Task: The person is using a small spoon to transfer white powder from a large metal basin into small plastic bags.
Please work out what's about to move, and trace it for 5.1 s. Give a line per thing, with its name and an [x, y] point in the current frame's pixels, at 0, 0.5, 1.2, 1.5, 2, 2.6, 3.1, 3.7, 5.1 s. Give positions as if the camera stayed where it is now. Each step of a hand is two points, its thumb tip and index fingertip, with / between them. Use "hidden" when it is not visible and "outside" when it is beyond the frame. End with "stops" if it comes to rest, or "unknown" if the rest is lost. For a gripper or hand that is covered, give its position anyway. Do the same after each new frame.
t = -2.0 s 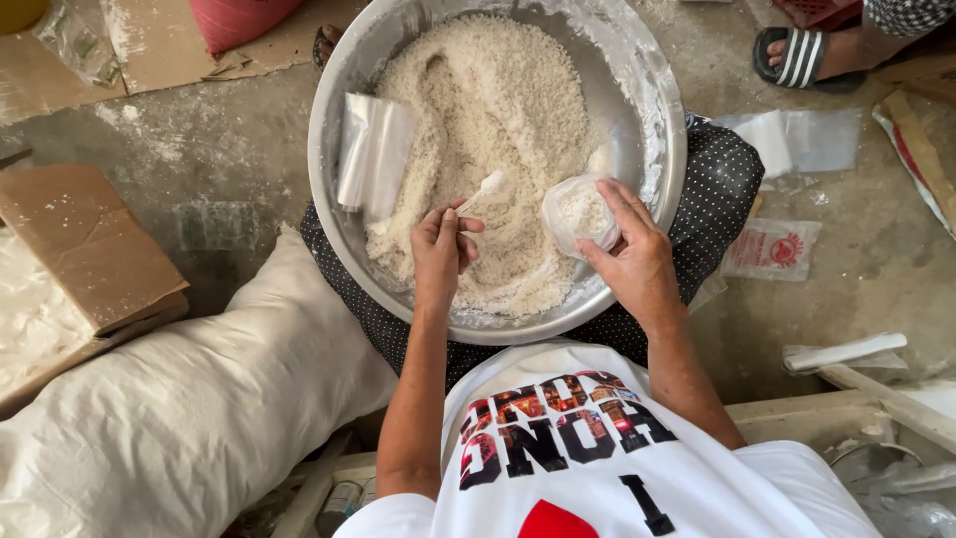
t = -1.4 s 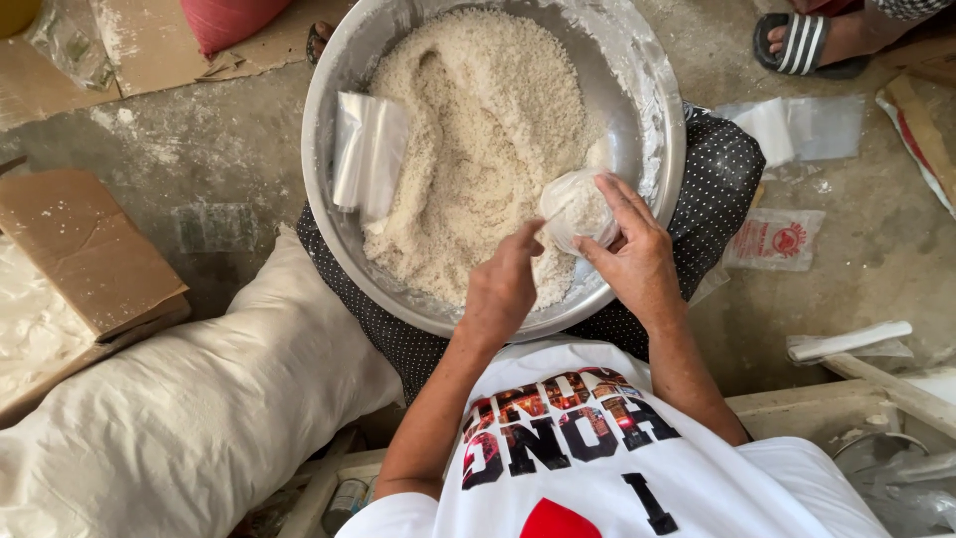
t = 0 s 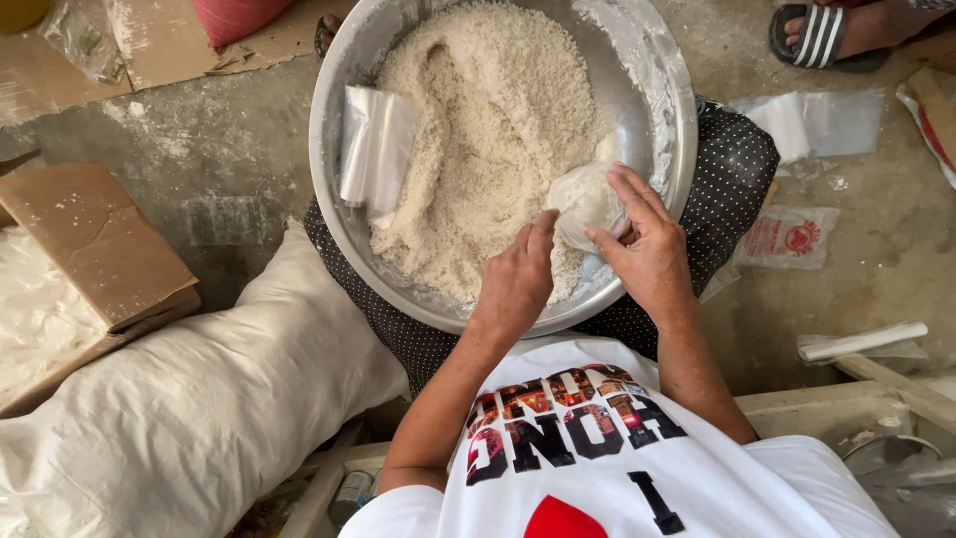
small white plastic spoon: [572, 206] [459, 221] [508, 186] [571, 201] [451, 197] [513, 179] [573, 206] [493, 201] [461, 193]
left hand: [543, 241]/[554, 209] [462, 232]/[469, 225] [477, 214]/[495, 209] [544, 242]/[551, 211] [440, 225]/[440, 216] [486, 206]/[504, 201] [539, 240]/[551, 214] [489, 204]/[502, 202] [441, 230]/[443, 219]
right hand: [593, 232]/[612, 172] [599, 232]/[615, 173] [594, 232]/[612, 172] [592, 231]/[611, 170] [597, 231]/[613, 171] [597, 231]/[616, 171] [596, 232]/[616, 172] [598, 231]/[617, 172] [629, 235]/[612, 185]

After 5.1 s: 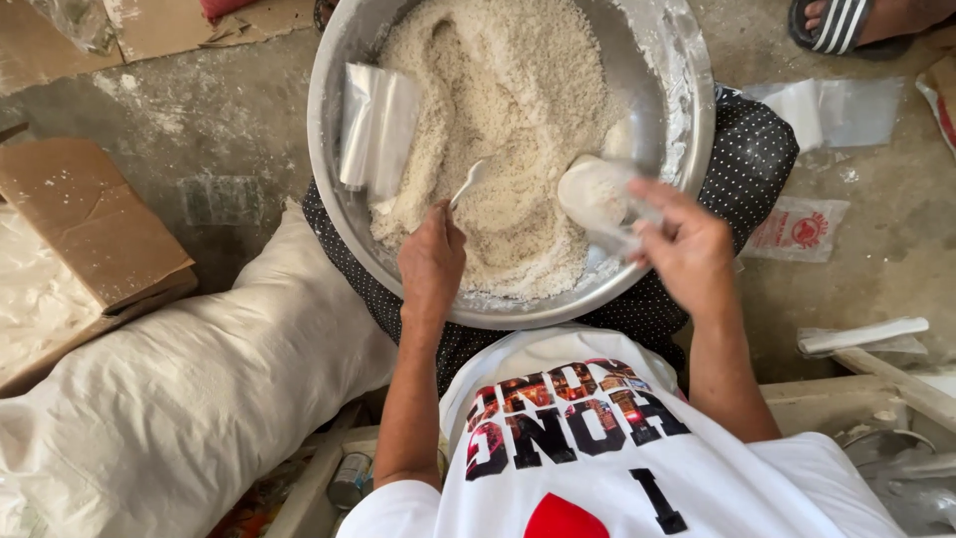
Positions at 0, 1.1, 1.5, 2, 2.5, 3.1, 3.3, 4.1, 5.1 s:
small white plastic spoon: [468, 182] [555, 207] [551, 198] [503, 206] [524, 185] [548, 192] [468, 199] [541, 172] [467, 206]
left hand: [446, 220]/[448, 208] [519, 232]/[536, 224] [517, 239]/[525, 213] [496, 212]/[508, 223] [488, 215]/[509, 218] [512, 232]/[524, 212] [459, 219]/[460, 220] [511, 218]/[531, 219] [460, 231]/[458, 234]
right hand: [642, 232]/[627, 179] [598, 231]/[616, 164] [604, 234]/[627, 165] [611, 225]/[635, 172] [612, 228]/[637, 167] [612, 223]/[643, 162] [620, 213]/[650, 159] [617, 222]/[645, 159] [612, 244]/[626, 248]

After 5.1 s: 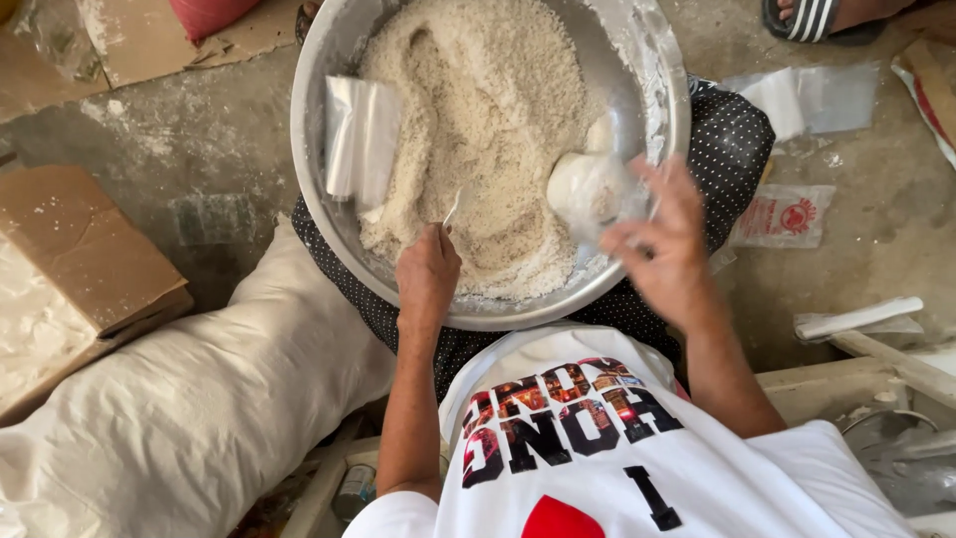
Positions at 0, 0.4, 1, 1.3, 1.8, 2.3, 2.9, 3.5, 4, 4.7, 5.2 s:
small white plastic spoon: [453, 208] [492, 223] [534, 204] [569, 199] [448, 216] [496, 195] [566, 196] [489, 221] [515, 192] [468, 202] [502, 210]
left hand: [447, 233]/[446, 236] [487, 228]/[499, 230] [500, 235]/[517, 232] [536, 247]/[540, 225] [451, 223]/[449, 230] [469, 221]/[484, 226] [526, 237]/[539, 211] [487, 227]/[497, 232] [469, 224]/[491, 230] [458, 228]/[452, 237] [475, 227]/[491, 233]
right hand: [597, 237]/[611, 240] [615, 217]/[598, 181] [607, 216]/[590, 173] [622, 200]/[608, 151] [643, 199]/[630, 146] [616, 217]/[621, 152] [606, 222]/[608, 157] [627, 210]/[626, 151] [612, 218]/[619, 153] [625, 202]/[627, 142] [629, 213]/[623, 162]

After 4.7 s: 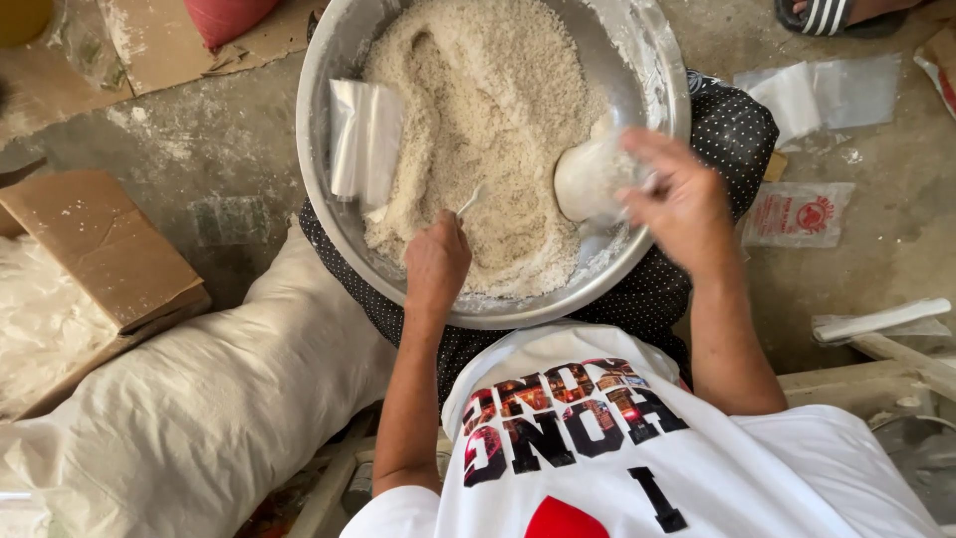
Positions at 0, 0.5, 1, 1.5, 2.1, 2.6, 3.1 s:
small white plastic spoon: [471, 202] [505, 209] [557, 191] [461, 196] [499, 185] [580, 180] [473, 221]
left hand: [461, 227]/[456, 236] [478, 227]/[494, 232] [529, 218]/[537, 212] [453, 217]/[454, 225] [472, 210]/[490, 215] [542, 220]/[547, 200] [450, 255]/[447, 243]
right hand: [623, 199]/[624, 139] [628, 209]/[620, 158] [608, 209]/[609, 149] [614, 208]/[616, 157] [617, 212]/[634, 143] [609, 212]/[626, 144] [616, 176]/[603, 181]

